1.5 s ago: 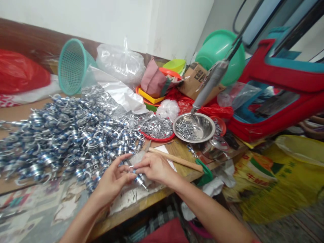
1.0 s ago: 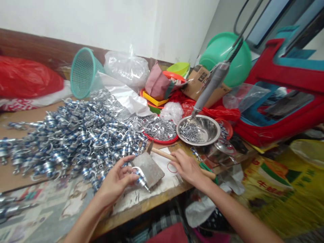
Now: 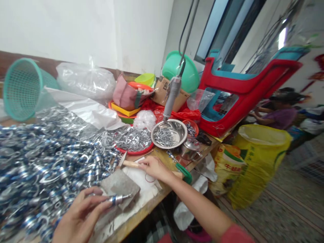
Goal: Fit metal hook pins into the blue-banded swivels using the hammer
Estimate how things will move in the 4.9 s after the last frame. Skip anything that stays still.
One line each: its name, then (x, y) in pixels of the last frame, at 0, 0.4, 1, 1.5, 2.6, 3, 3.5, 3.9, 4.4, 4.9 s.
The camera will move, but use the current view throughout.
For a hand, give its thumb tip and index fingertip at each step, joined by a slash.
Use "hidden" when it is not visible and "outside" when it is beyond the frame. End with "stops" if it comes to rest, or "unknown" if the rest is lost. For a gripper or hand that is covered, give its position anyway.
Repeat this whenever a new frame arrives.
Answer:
wooden-handled hammer: (149, 168) (143, 171) stops
blue-banded metal swivel: (116, 199) (119, 199) (123, 199) (123, 199) (120, 205) (118, 203) (114, 209) (111, 204) (110, 206) (111, 204)
right hand: (140, 162)/(137, 159) (137, 143)/(138, 140) (142, 146)/(139, 144) (136, 146)/(137, 143) (122, 211)/(123, 194) (129, 210)/(118, 213) (123, 213)/(112, 215) (137, 156)/(131, 157) (144, 147)/(139, 149) (141, 147)/(140, 148)

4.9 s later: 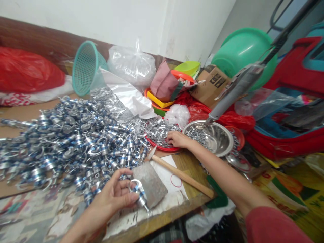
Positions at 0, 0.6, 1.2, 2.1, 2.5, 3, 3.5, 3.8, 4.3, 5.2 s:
right hand: (169, 142)/(167, 142) (171, 141)/(165, 139) (167, 142)/(167, 139) (147, 179)/(143, 180) (147, 187)/(140, 190) (138, 186)/(135, 186) (170, 171)/(168, 161) (152, 182)/(153, 169) (147, 190)/(142, 195) (152, 206)/(139, 189)

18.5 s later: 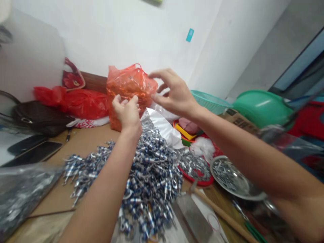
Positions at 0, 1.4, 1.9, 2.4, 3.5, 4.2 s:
blue-banded metal swivel: hidden (209, 209) (201, 203) hidden (201, 203) (199, 218)
orange plastic bag of parts: (129, 95) (138, 97) stops
left hand: (134, 95)/(123, 91) (199, 210)/(195, 197) (192, 216)/(192, 207) (181, 139)/(176, 129) (194, 144)/(192, 137) (195, 220)/(193, 213)
right hand: (155, 93)/(147, 77) (193, 165)/(190, 162) (178, 152)/(173, 146) unknown

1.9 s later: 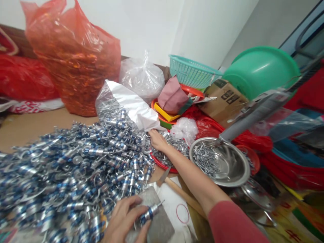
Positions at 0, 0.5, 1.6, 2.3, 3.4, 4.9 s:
blue-banded metal swivel: (149, 213) hidden (149, 213) (151, 225) outside outside
left hand: (146, 221)/(148, 210) (146, 123)/(141, 110) (155, 129)/(155, 119) (147, 228)/(148, 216) (142, 237)/(145, 240) (141, 236)/(135, 196)

